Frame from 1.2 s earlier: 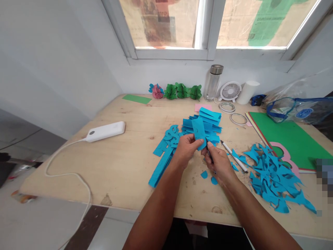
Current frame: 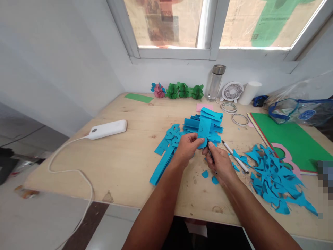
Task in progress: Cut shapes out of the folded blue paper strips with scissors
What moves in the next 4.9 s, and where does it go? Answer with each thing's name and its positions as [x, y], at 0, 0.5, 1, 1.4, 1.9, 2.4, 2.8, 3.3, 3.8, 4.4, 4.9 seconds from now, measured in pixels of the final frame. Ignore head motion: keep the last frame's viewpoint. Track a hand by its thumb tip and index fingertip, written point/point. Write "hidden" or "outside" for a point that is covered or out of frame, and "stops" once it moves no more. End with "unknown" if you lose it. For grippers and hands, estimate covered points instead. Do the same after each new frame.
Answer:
folded blue paper strip: [204, 131] [204, 132] [205, 133] [205, 133] [206, 134] [206, 134] [206, 134] [204, 133] [212, 138] [203, 134] [203, 133]
small black scissors: [211, 153] [210, 153] [209, 153] [209, 153] [209, 153] [209, 152] [209, 152] [214, 147] [223, 147] [220, 148] [218, 156]
left hand: [205, 139]/[202, 144] [206, 138]/[202, 144] [204, 138]/[201, 143] [205, 139]/[202, 145] [205, 140]/[201, 144] [205, 140]/[200, 145] [207, 140]/[201, 144] [211, 140]/[206, 140] [217, 148]/[212, 148] [204, 134]/[199, 138] [203, 134]/[199, 139]
right hand: [208, 141]/[204, 153] [207, 142]/[204, 154] [207, 142]/[204, 154] [207, 142]/[204, 154] [207, 142]/[204, 155] [207, 143]/[204, 156] [208, 142]/[205, 156] [214, 139]/[213, 156] [214, 141]/[219, 150] [222, 138]/[213, 144] [214, 141]/[210, 155]

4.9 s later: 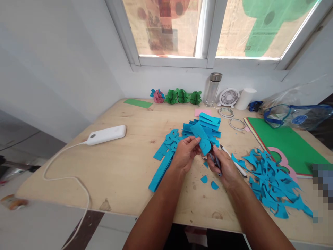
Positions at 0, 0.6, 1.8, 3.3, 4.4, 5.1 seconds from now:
folded blue paper strip: [201, 138] [207, 142] [208, 144] stops
left hand: [202, 138]/[198, 143] [208, 142]/[203, 147] [210, 145]/[207, 147] stops

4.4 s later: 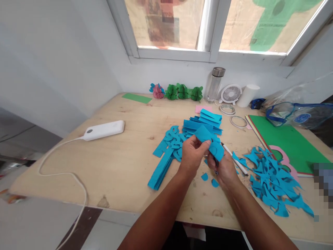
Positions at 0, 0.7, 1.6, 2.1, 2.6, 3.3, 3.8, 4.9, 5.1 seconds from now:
folded blue paper strip: [210, 142] [209, 143] [208, 145] [207, 145] [206, 146] [205, 147] [205, 147] [204, 150] [204, 150]
small black scissors: [216, 163] [217, 165] [216, 163] [214, 156] [212, 154] stops

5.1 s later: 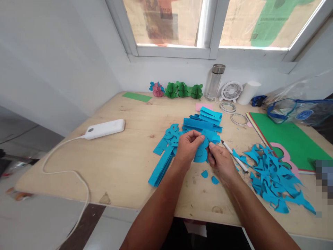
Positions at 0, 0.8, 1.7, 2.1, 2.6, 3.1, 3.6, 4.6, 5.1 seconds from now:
folded blue paper strip: [203, 147] [206, 151] [207, 153] [208, 152] [209, 153] [210, 152] [210, 153] [209, 152] [206, 152]
left hand: [206, 137]/[202, 141] [209, 139]/[204, 143] [211, 140]/[204, 145] stops
right hand: [210, 142]/[212, 161] [212, 142]/[213, 158] [213, 142]/[213, 157] [213, 142]/[214, 156] [214, 141]/[215, 154] [215, 140]/[215, 154] [215, 140]/[215, 154] [214, 141]/[215, 155] [212, 141]/[214, 157]

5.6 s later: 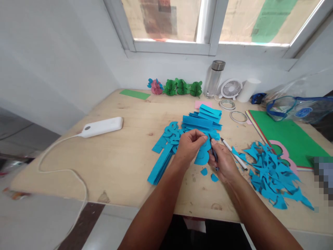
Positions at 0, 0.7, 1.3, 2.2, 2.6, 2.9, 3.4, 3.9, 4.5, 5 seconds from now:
folded blue paper strip: [203, 150] [198, 153] [199, 153] [206, 139] [203, 132] [202, 130] [205, 131] stops
small black scissors: [213, 150] [210, 150] [211, 151] [222, 142] [221, 145] [215, 149] stops
left hand: [208, 137]/[205, 141] [206, 139]/[203, 142] [207, 141]/[204, 144] [207, 134]/[201, 141] [201, 129]/[198, 132] [201, 130]/[197, 131] [205, 132]/[199, 132] [206, 132]/[200, 132] stops
right hand: [211, 140]/[212, 156] [208, 140]/[211, 159] [209, 140]/[212, 159] [212, 140]/[215, 143] [222, 135]/[214, 140] [214, 137]/[208, 145] stops

